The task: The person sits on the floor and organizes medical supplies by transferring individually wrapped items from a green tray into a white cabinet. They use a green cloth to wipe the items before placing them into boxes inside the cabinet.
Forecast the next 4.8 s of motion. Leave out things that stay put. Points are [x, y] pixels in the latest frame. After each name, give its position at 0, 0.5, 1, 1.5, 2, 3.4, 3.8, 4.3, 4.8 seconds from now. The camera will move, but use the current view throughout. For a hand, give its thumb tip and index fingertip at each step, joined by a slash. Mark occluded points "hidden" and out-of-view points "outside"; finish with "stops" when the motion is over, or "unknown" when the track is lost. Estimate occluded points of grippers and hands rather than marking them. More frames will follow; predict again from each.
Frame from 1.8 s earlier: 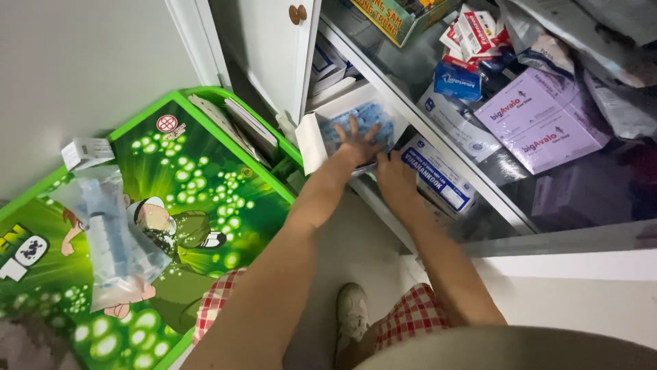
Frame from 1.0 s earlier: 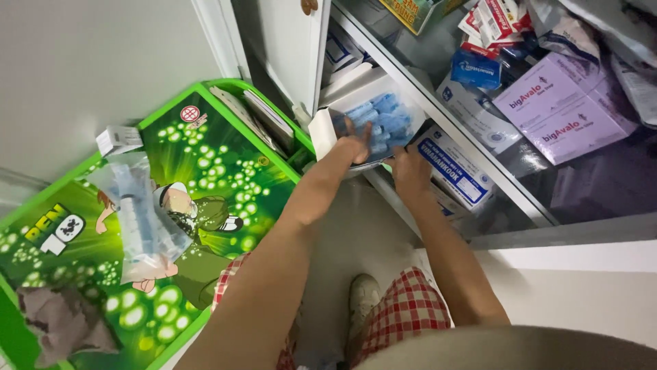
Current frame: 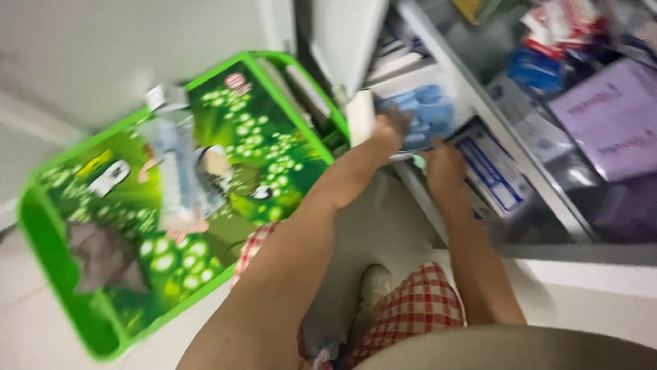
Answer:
light green cloth: [419, 161] [421, 186] [428, 157] [414, 156] [462, 156] [433, 162] [468, 147] [402, 179] [404, 207]
large syringe in clear wrapper: [177, 173] [154, 174] [206, 134] [419, 127] [418, 198] [451, 166] [431, 196] [426, 144] [383, 183]
left hand: [399, 129]/[409, 111] [216, 173]/[195, 154] [210, 166]/[198, 153] [401, 159]/[391, 138] [397, 214]/[396, 197] [406, 163]/[420, 187] [406, 222]/[403, 215] [402, 197]/[400, 184] [387, 186]/[396, 173]
right hand: [421, 152]/[433, 146] [428, 173]/[447, 153] [436, 133]/[422, 133] [420, 151]/[404, 140] [489, 138]/[475, 138] [440, 151]/[430, 148] [486, 142]/[472, 143] [420, 165]/[408, 156] [400, 209]/[404, 178]

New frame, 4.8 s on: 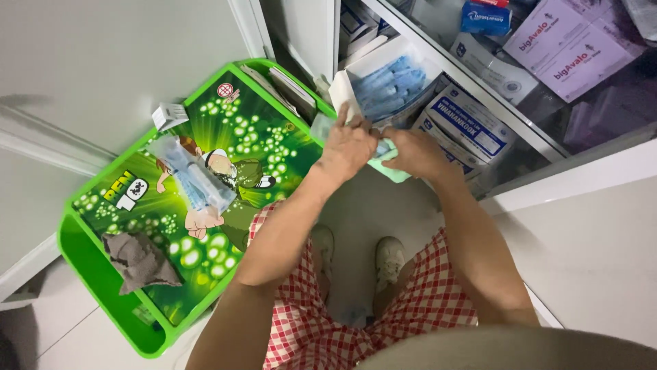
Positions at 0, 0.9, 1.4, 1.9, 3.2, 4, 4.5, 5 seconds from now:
light green cloth: [388, 164] [372, 125] [411, 124] [445, 127] [430, 131] [424, 125] [403, 126] [381, 127]
large syringe in clear wrapper: [359, 141] [387, 125] [393, 159] [353, 104] [391, 100] [375, 101] [375, 101] hidden
large syringe in clear wrapper: [195, 175] [195, 175] [195, 175] [195, 175] [195, 175] [195, 175] [170, 176] [251, 111]
left hand: [367, 147]/[373, 134] [379, 155]/[370, 141] [391, 168]/[378, 164] [347, 96]/[344, 95] [381, 103]/[405, 95] [362, 98]/[366, 90] [213, 184]/[196, 168] [273, 144]/[257, 117]
right hand: [385, 167]/[383, 138] [375, 112]/[374, 110] [421, 104]/[418, 115] [457, 112]/[457, 120] [439, 114]/[442, 119] [427, 112]/[432, 110] [406, 109]/[408, 107] [409, 102]/[386, 102]

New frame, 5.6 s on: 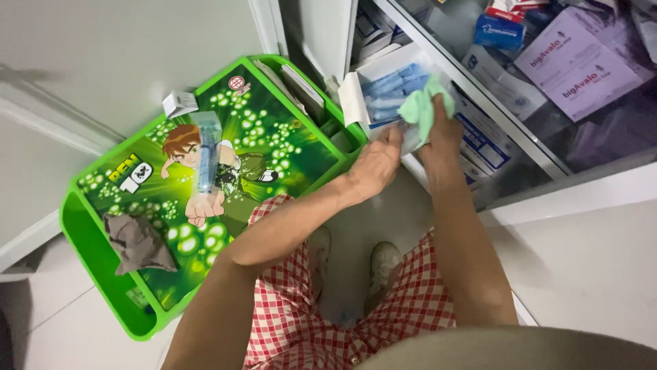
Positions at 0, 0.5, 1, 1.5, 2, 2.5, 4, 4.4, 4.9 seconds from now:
light green cloth: [423, 109] [450, 116] [442, 111] [408, 118] [438, 117] [391, 173] [443, 116] [399, 191] [406, 158]
large syringe in clear wrapper: [409, 128] [401, 113] [424, 139] [407, 150] [408, 108] [377, 144] [396, 143] [370, 170] [405, 123]
left hand: [387, 162]/[394, 138] [380, 148]/[378, 121] [397, 169]/[396, 147] [405, 149]/[408, 149] [390, 122]/[400, 131] [380, 143]/[396, 121] [369, 151]/[362, 152] [358, 167]/[359, 164] [398, 128]/[381, 120]
right hand: [437, 96]/[429, 95] [479, 104]/[459, 98] [462, 103]/[449, 100] [425, 105]/[411, 119] [474, 97]/[435, 101] [387, 173]/[394, 149] [456, 100]/[445, 101] [391, 191]/[389, 166] [395, 143]/[397, 143]

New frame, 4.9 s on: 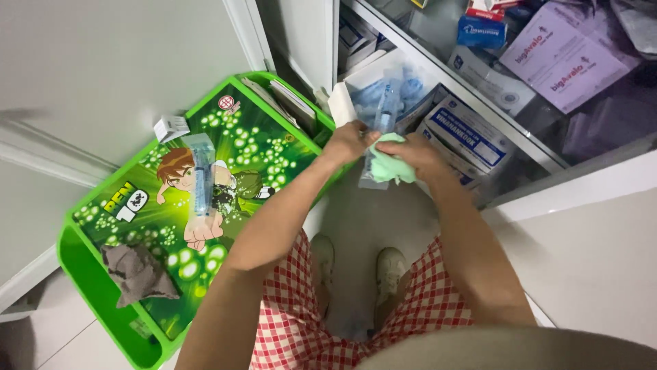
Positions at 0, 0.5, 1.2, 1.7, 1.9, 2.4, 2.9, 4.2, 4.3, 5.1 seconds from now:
light green cloth: [390, 162] [380, 161] [382, 162] [384, 163] [383, 163] [386, 164] [389, 149] [405, 121] [421, 123] [397, 113]
large syringe in clear wrapper: [383, 128] [378, 92] [392, 90] [387, 95] [386, 94] [386, 98] [374, 97] [374, 97] [374, 97] hidden
large syringe in clear wrapper: [202, 184] [202, 184] [202, 184] [202, 184] [202, 184] [202, 184] [202, 184] [396, 141] [404, 150] [389, 144]
left hand: [379, 134]/[363, 127] [369, 97]/[369, 92] [384, 86]/[382, 82] [384, 96]/[377, 90] [384, 92]/[381, 87] [394, 119]/[390, 88] [321, 133]/[324, 112] [384, 172]/[388, 157] [382, 173]/[387, 157] [384, 139]/[391, 157]
right hand: [377, 149]/[380, 148] [374, 151]/[372, 146] [374, 154]/[377, 145] [376, 154]/[379, 144] [376, 154]/[378, 145] [379, 156]/[383, 144] [392, 136]/[391, 132] [414, 116]/[404, 118] [429, 114]/[417, 112] [416, 102]/[400, 109]

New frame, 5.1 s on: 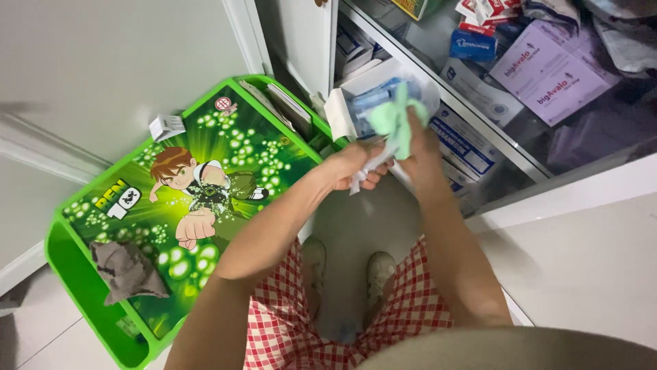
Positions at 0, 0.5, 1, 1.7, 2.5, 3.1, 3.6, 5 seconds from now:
light green cloth: [396, 119] [405, 126] [382, 181] [402, 184] [390, 144] [358, 145] [282, 155] [282, 155]
large syringe in clear wrapper: [387, 147] [385, 136] [362, 151] [378, 163] [386, 164] [315, 113] [302, 108] [386, 94]
left hand: [382, 143]/[389, 161] [385, 146]/[378, 141] [362, 154]/[362, 148] [370, 167]/[377, 158] [388, 175]/[378, 172] [298, 126]/[297, 106] [305, 105]/[310, 93] [377, 91]/[380, 79]
right hand: [414, 109]/[399, 116] [426, 116]/[403, 116] [377, 181]/[380, 154] [398, 189]/[403, 167] [396, 134]/[389, 137] [366, 128]/[365, 127] [327, 173]/[332, 157] [433, 90]/[432, 92]

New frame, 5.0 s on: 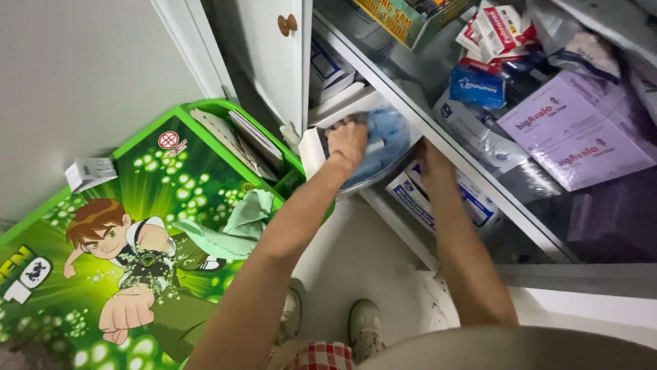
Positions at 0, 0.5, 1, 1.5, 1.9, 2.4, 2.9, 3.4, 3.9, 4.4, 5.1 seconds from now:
large syringe in clear wrapper: [370, 139] [381, 146] [370, 157] [370, 157] hidden hidden hidden hidden hidden hidden hidden
white and blue cardboard box: [363, 144] [364, 151] [367, 153] [370, 150] [371, 148] [370, 147] [372, 147] [387, 141] [396, 143] [386, 151] [375, 167]
left hand: [358, 131]/[362, 116] [368, 157]/[387, 130] [358, 163]/[370, 146] [328, 165]/[326, 116] [338, 154]/[338, 111] [350, 126]/[351, 119] [347, 123]/[324, 71] [364, 117]/[341, 69] [377, 122]/[352, 76] [335, 238]/[317, 196] [327, 179]/[311, 146]
right hand: [426, 133]/[424, 133] [428, 137]/[432, 132] [426, 150]/[432, 150] [424, 157]/[423, 148] [410, 162]/[411, 157] [376, 174]/[387, 146] [386, 191]/[388, 169] [426, 169]/[420, 166] [438, 174]/[432, 175] [425, 186]/[421, 184] [406, 197]/[408, 198]

